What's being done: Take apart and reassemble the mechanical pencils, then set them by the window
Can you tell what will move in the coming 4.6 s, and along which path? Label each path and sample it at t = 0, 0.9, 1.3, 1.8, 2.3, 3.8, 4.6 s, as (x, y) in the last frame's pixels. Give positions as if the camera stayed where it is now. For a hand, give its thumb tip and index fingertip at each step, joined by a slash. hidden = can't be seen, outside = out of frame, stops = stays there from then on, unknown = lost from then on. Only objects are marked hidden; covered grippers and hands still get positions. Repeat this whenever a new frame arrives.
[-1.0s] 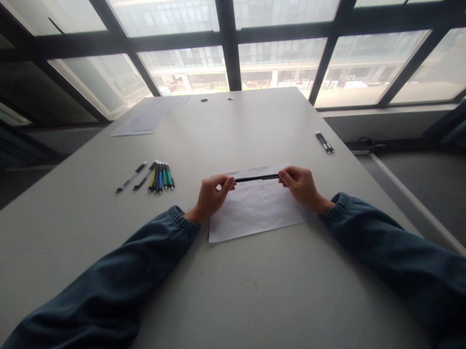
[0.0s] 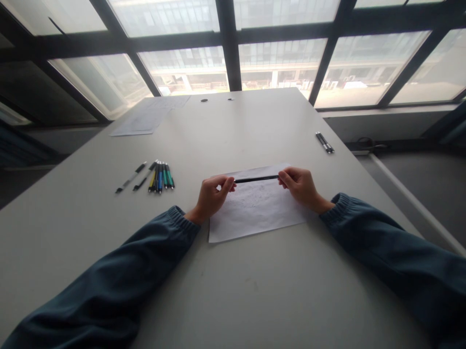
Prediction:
left hand: (235, 178)/(235, 190) (235, 178)/(235, 191) (238, 181)/(236, 191) (241, 185)/(239, 179) (239, 183)/(237, 183) (239, 184)/(238, 182) (236, 183)/(241, 177)
right hand: (279, 172)/(281, 184) (279, 172)/(281, 184) (278, 173)/(275, 173) (275, 176)/(276, 179) (276, 176)/(279, 188) (275, 177)/(276, 180) (275, 178)/(276, 180)

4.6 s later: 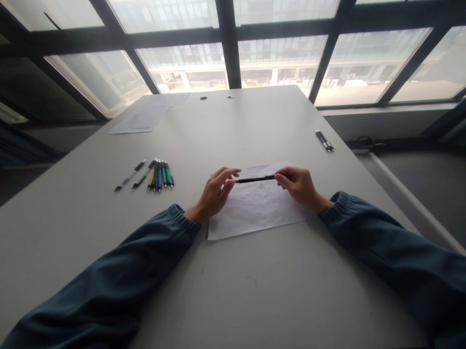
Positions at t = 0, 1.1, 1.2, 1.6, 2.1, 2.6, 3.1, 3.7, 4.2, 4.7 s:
black pen barrel: (259, 178) (258, 182) (259, 181) (264, 179) (268, 175) (289, 165) (263, 177) (261, 180) stops
thin pen refill: hidden hidden hidden hidden hidden (246, 179) (254, 190) (254, 190) (257, 188) (265, 189)
small silver pen tip: (236, 181) (235, 186) (235, 186) (242, 185) (243, 184) (236, 183) (242, 192) stops
left hand: (235, 181)/(241, 176) (235, 180)/(242, 176) (238, 182)/(243, 177) (243, 186)/(244, 185) (242, 186)/(245, 186) (239, 183)/(241, 183) (244, 193)/(245, 194) (245, 193)/(247, 194) (245, 192)/(247, 193) (244, 193)/(247, 187)
right hand: (274, 176)/(275, 179) (272, 181)/(272, 180) (272, 179)/(273, 178) (276, 175)/(276, 173) (282, 168)/(282, 168) (302, 155)/(304, 159) (274, 178)/(271, 174) (269, 184)/(267, 184) (271, 186)/(271, 190) (277, 188)/(277, 190)

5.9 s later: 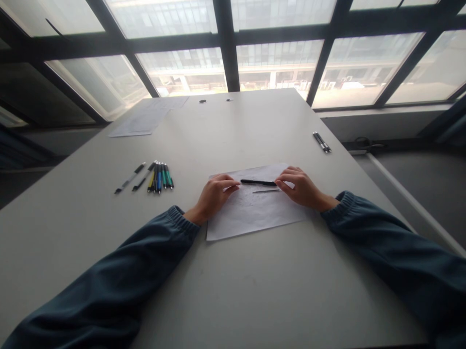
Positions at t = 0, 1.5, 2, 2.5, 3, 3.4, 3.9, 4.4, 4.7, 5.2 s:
thin pen refill: (266, 191) (266, 191) (266, 191) (266, 191) (263, 191) (261, 179) (259, 182) (259, 186) stops
left hand: (239, 187)/(242, 185) (247, 191)/(252, 187) (248, 191)/(252, 188) (246, 189)/(250, 187) (244, 189)/(245, 191) (243, 185)/(243, 186) (244, 186)/(243, 187) (245, 188)/(245, 189) (246, 188)/(246, 188) (248, 191)/(250, 188)
right hand: (277, 183)/(277, 187) (275, 182)/(274, 187) (275, 181)/(274, 187) (275, 182)/(274, 188) (273, 192)/(273, 193) (277, 179)/(277, 182) (275, 182)/(275, 186) (272, 187)/(271, 189) (273, 187)/(271, 190) (269, 190)/(267, 195)

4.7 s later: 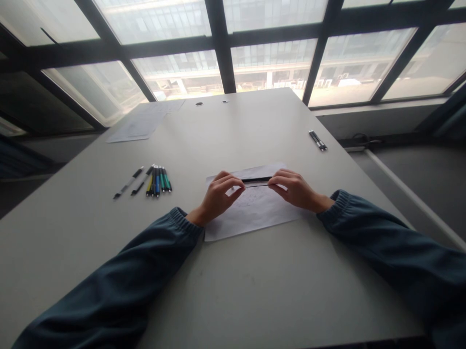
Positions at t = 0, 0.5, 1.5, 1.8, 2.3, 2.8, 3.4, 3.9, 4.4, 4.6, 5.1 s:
black pen barrel: (257, 179) (257, 179) (257, 179) (257, 179) (257, 179) (257, 179) (257, 179) (257, 179) (257, 180) (263, 180) (268, 176)
thin pen refill: (258, 186) (257, 190) (258, 186) (256, 183) (256, 183) (256, 185) (256, 187) (256, 191) (257, 193) (256, 193) (242, 171)
small silver pen tip: hidden hidden (233, 187) (234, 188) (238, 182) (242, 184) (246, 187) (246, 192) (245, 191) (245, 192) (230, 175)
left hand: (245, 189)/(245, 189) (247, 191)/(248, 189) (231, 177)/(231, 181) (239, 186)/(232, 186) (240, 183)/(239, 182) (244, 187)/(243, 184) (249, 192)/(250, 187) (247, 193)/(250, 193) (246, 193)/(249, 193) (246, 192)/(249, 194) (231, 178)/(233, 178)
right hand: (271, 186)/(269, 189) (267, 190)/(266, 194) (269, 188)/(268, 192) (270, 184)/(269, 189) (271, 184)/(270, 188) (269, 186)/(268, 189) (267, 188)/(267, 193) (265, 193)/(265, 197) (270, 182)/(260, 179) (269, 184)/(267, 185) (275, 177)/(271, 177)

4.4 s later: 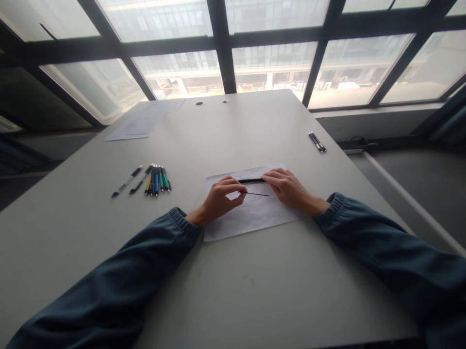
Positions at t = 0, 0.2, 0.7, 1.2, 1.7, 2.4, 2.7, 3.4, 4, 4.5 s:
black pen barrel: (256, 180) (262, 181) (267, 177) (277, 167) (274, 170) (264, 178) (262, 180) (260, 182) stops
thin pen refill: (256, 194) (255, 194) (241, 172) (237, 170) (242, 173) (242, 180) (241, 182) hidden hidden hidden
small silver pen tip: (244, 192) (244, 192) (229, 176) (226, 174) (229, 176) (235, 181) (237, 183) stops
left hand: (245, 193)/(248, 194) (245, 193)/(248, 194) (230, 178)/(233, 178) (227, 176)/(230, 175) (230, 178)/(233, 178) (236, 182)/(238, 182) (237, 184)/(240, 184) (240, 185)/(240, 180) (243, 187)/(240, 183) (243, 188)/(240, 185)
right hand: (269, 183)/(259, 180) (268, 184)/(266, 185) (274, 178)/(270, 178) (285, 169)/(280, 168) (282, 171)/(277, 171) (275, 178)/(270, 178) (272, 181)/(268, 180) (270, 183)/(266, 183) stops

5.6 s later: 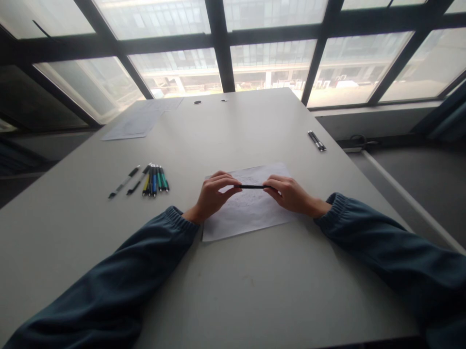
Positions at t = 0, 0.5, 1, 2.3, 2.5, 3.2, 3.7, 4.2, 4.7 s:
black pen barrel: (258, 187) (258, 188) (259, 187) (258, 187) (258, 187) (258, 187) (259, 187) (259, 188) (252, 175)
small silver pen tip: (239, 186) (236, 187) (237, 186) (237, 186) (238, 186) (238, 184) (238, 186) (239, 186) (230, 177)
left hand: (243, 190)/(242, 186) (245, 194)/(242, 179) (237, 182)/(230, 195) (237, 183)/(232, 195) (240, 185)/(234, 193) (243, 189)/(241, 183) (240, 185)/(234, 194) (241, 189)/(241, 188) (231, 176)/(230, 183)
right hand: (265, 191)/(262, 190) (265, 190)/(263, 192) (265, 189)/(264, 191) (265, 190)/(264, 191) (265, 189)/(264, 191) (266, 188)/(264, 191) (265, 190)/(264, 191) (265, 190)/(266, 195) (273, 175)/(274, 170)

